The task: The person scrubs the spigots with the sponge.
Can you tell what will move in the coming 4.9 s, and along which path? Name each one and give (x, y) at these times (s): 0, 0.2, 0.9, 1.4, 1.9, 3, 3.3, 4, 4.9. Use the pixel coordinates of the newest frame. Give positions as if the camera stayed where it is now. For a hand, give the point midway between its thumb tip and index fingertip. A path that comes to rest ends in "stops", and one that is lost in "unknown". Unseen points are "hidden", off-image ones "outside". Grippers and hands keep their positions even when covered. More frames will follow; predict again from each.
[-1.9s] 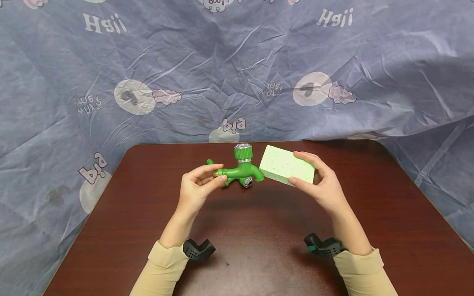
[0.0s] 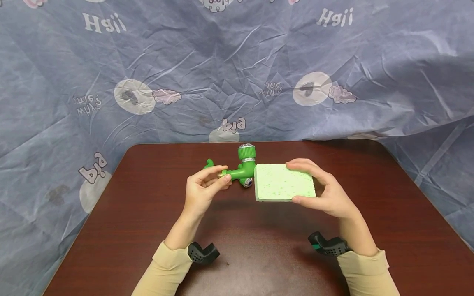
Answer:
green spigot: (247, 169) (252, 168) (258, 166) (251, 185) (251, 185) (255, 177) (256, 177) (246, 170) (250, 168)
light green sponge: (284, 183) (274, 190) (275, 190) (286, 174) (287, 174) (294, 165) (296, 160) (289, 166) (277, 173)
left hand: (234, 174) (237, 175) (242, 179) (244, 182) (244, 182) (238, 179) (238, 179) (230, 173) (234, 173)
right hand: (294, 186) (287, 191) (287, 191) (299, 177) (298, 179) (306, 168) (309, 163) (300, 170) (288, 176)

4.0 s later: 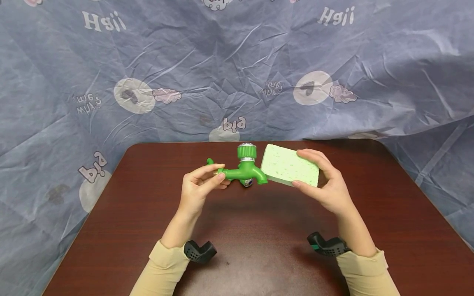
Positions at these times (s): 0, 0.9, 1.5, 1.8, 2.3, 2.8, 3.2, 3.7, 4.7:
green spigot: (247, 169) (250, 168) (251, 168) (246, 165) (247, 166) (241, 167) (243, 169) (243, 167) (256, 168)
light green sponge: (290, 166) (278, 173) (278, 174) (280, 172) (283, 171) (290, 169) (293, 167) (292, 174) (264, 187)
right hand: (301, 170) (288, 175) (289, 175) (291, 175) (294, 173) (302, 171) (307, 171) (305, 177) (276, 191)

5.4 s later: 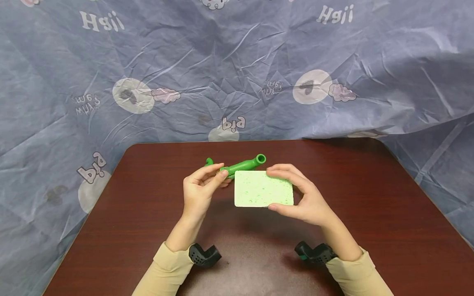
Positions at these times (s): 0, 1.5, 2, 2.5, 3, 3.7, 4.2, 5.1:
green spigot: (245, 166) (235, 162) (244, 167) (240, 168) (244, 170) stops
light green sponge: (264, 188) (269, 181) (264, 189) (286, 180) (291, 173) (290, 171) (291, 171) (281, 182)
left hand: (231, 170) (223, 165) (228, 169) (224, 167) (226, 168) (234, 174) stops
right hand: (275, 191) (280, 184) (275, 190) (298, 182) (304, 176) (304, 174) (304, 174) (293, 185)

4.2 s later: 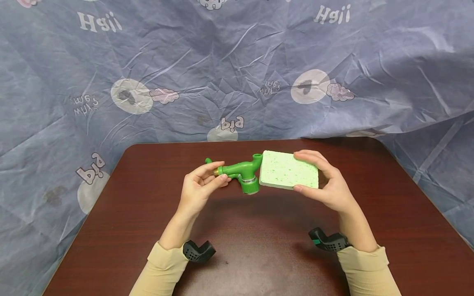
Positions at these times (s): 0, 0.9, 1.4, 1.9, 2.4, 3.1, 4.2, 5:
green spigot: (245, 170) (244, 171) (243, 172) (241, 174) (234, 173) (247, 170) (241, 171) (243, 171)
light green sponge: (289, 171) (279, 182) (275, 180) (274, 181) (266, 186) (275, 193) (281, 187) (287, 194)
right hand: (302, 173) (290, 184) (287, 184) (285, 185) (278, 188) (287, 192) (292, 188) (298, 193)

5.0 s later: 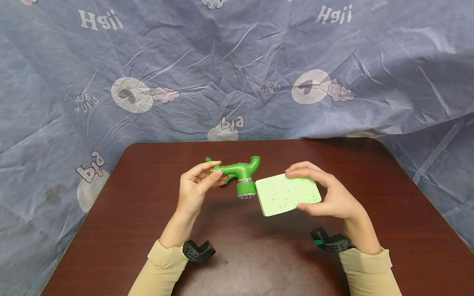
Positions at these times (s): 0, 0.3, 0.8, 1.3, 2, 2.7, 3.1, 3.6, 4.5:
green spigot: (243, 171) (240, 167) (240, 169) (237, 171) (245, 165) (241, 163) (241, 161) (236, 159) (197, 145)
light green sponge: (287, 194) (291, 188) (285, 195) (277, 191) (260, 188) (256, 187) (258, 184) (259, 184) (296, 153)
left hand: (226, 169) (224, 168) (225, 168) (224, 168) (230, 172) (229, 171) (228, 172) (223, 167) (187, 156)
right hand: (299, 192) (303, 189) (297, 194) (289, 193) (269, 191) (268, 190) (268, 189) (270, 188) (308, 157)

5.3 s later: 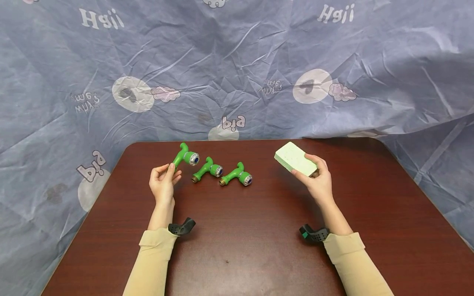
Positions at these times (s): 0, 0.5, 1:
green spigot: (184, 155) (180, 161) (179, 165)

